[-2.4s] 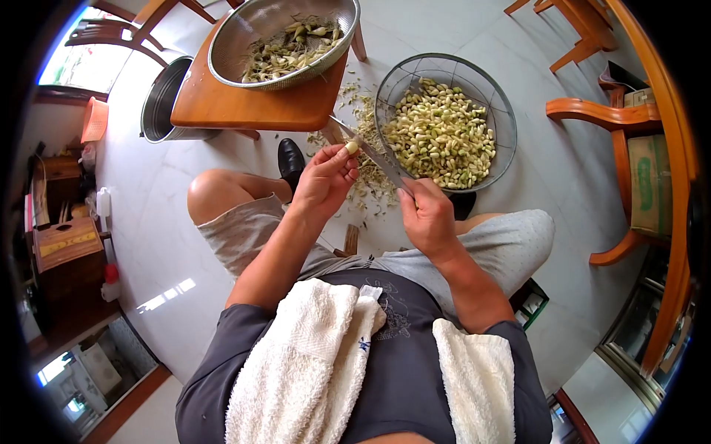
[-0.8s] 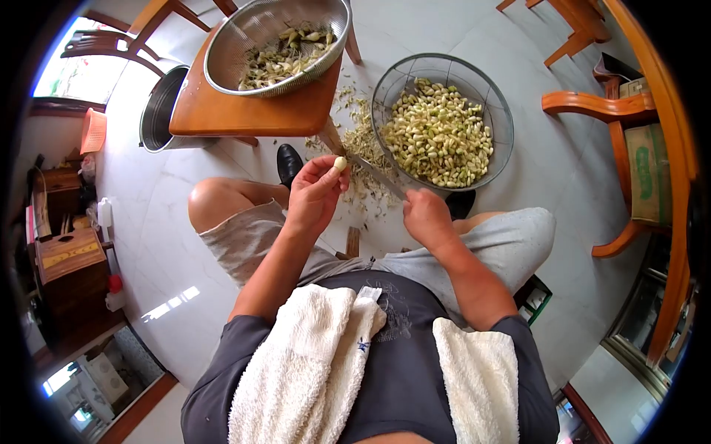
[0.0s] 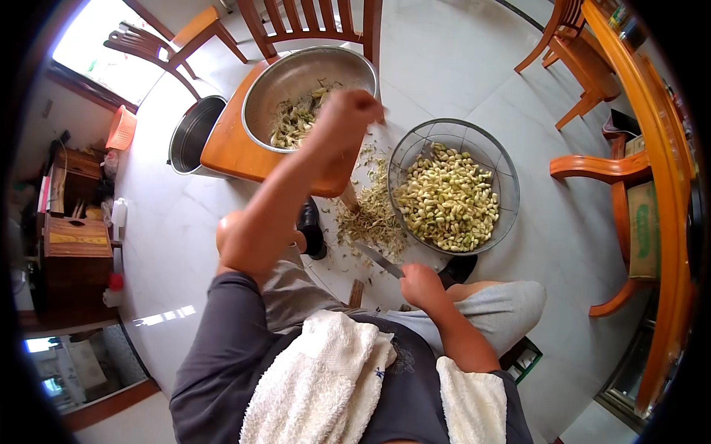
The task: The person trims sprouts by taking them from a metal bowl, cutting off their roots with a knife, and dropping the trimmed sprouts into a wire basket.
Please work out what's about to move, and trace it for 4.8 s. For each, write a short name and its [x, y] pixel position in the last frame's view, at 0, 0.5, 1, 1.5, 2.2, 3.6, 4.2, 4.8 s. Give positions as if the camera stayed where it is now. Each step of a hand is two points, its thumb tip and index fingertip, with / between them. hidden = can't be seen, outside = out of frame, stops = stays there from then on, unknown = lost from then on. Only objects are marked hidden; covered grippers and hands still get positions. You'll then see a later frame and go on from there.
large kitchen knife: [383, 262] [379, 266] [395, 239] [370, 241] [374, 242] [399, 232] stops
pale green sprout bulb: hidden hidden [299, 107] [360, 215] hidden [349, 216] [360, 220] [360, 218]
left hand: [385, 111]/[379, 111] [322, 94]/[317, 91] [289, 108]/[297, 103] [353, 226]/[358, 213] [358, 229]/[362, 221] [348, 220]/[348, 211] [355, 220]/[361, 216] [360, 218]/[363, 218]
right hand: [405, 280]/[406, 279] [399, 281]/[399, 279] [412, 261]/[416, 262] [406, 266]/[401, 247] [405, 267]/[403, 247] [411, 263]/[409, 256] stops

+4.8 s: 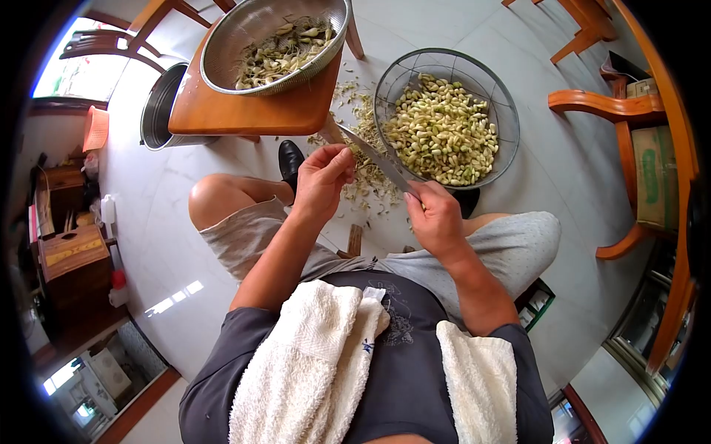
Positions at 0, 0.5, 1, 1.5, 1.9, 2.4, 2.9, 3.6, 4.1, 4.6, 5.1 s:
large kitchen knife: [386, 165] [397, 176] [407, 188] [387, 197] [386, 195] [412, 152] [363, 172] [368, 177] [401, 156] [402, 155] [395, 169]
pale green sprout bulb: hidden hidden hidden hidden hidden [282, 96] hidden hidden [342, 147] [361, 137] [357, 136]
left hand: [344, 151]/[348, 151] [341, 152]/[342, 142] [436, 119]/[423, 94] [287, 16]/[285, 14] [281, 14]/[285, 10] [269, 95]/[274, 88] [341, 158]/[342, 159] [346, 162]/[345, 163] [334, 145]/[338, 135] [355, 138]/[355, 132] [353, 136]/[351, 130]
right hand: [409, 197]/[407, 185] [417, 203]/[420, 199] [422, 208]/[426, 207] [410, 216]/[411, 214] [408, 215]/[409, 214] [427, 188]/[430, 187] [406, 205]/[401, 184] [406, 203]/[402, 185] [417, 191]/[418, 185] [422, 191]/[420, 179] [414, 195]/[417, 191]

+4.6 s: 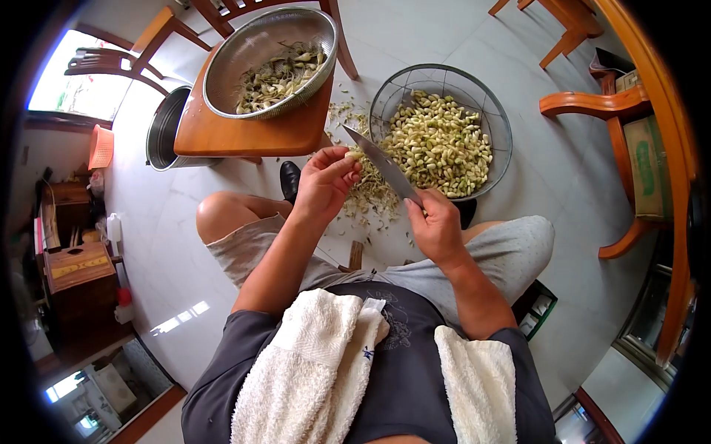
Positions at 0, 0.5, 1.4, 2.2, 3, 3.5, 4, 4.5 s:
large kitchen knife: [390, 170] [387, 184] [387, 203] [389, 182] [360, 186] [358, 191] [377, 188] [382, 179]
pale green sprout bulb: hidden hidden hidden [260, 53] hidden hidden [329, 185] [323, 176]
left hand: [346, 157]/[346, 151] [344, 155]/[342, 149] [313, 49]/[309, 45] [258, 57]/[259, 54] [340, 178]/[336, 175] [336, 180]/[330, 178] [331, 188]/[327, 183] [312, 170]/[315, 163]
right hand: [411, 202]/[409, 191] [406, 207]/[408, 204] [408, 223]/[414, 223] [410, 206]/[416, 207] [403, 210]/[394, 194] [399, 212]/[391, 195] [406, 212]/[403, 207] [401, 209]/[404, 206]

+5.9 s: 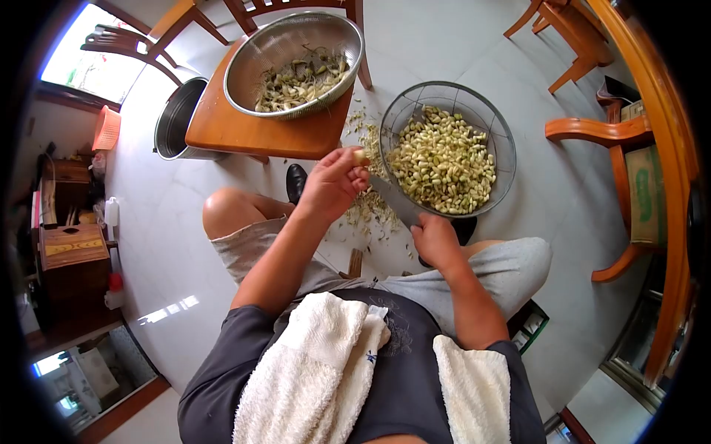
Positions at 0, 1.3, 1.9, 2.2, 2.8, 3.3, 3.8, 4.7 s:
large kitchen knife: [400, 204] [384, 221] [386, 219] [397, 203] [368, 195] [366, 203] [369, 205] [375, 202]
left hand: [349, 152]/[361, 150] [316, 47]/[313, 47] [320, 53]/[322, 51] [309, 42]/[312, 40] [345, 178]/[354, 173] [357, 193]/[364, 185] [359, 188]/[366, 186] [362, 192]/[369, 182]
right hand: [415, 229]/[419, 228] [405, 240]/[408, 238] [406, 238]/[408, 236] [417, 224]/[420, 225] [406, 221]/[399, 202] [406, 224]/[400, 206] [410, 226]/[401, 206] [412, 227]/[406, 207]

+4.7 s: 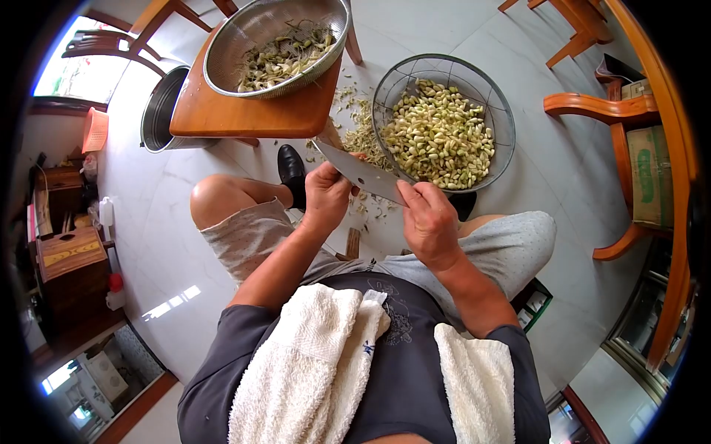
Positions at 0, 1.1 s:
large kitchen knife: [369, 179] [393, 186]
left hand: [355, 168]/[361, 158] [341, 131]/[356, 134]
right hand: [410, 204]/[403, 183] [419, 211]/[416, 209]

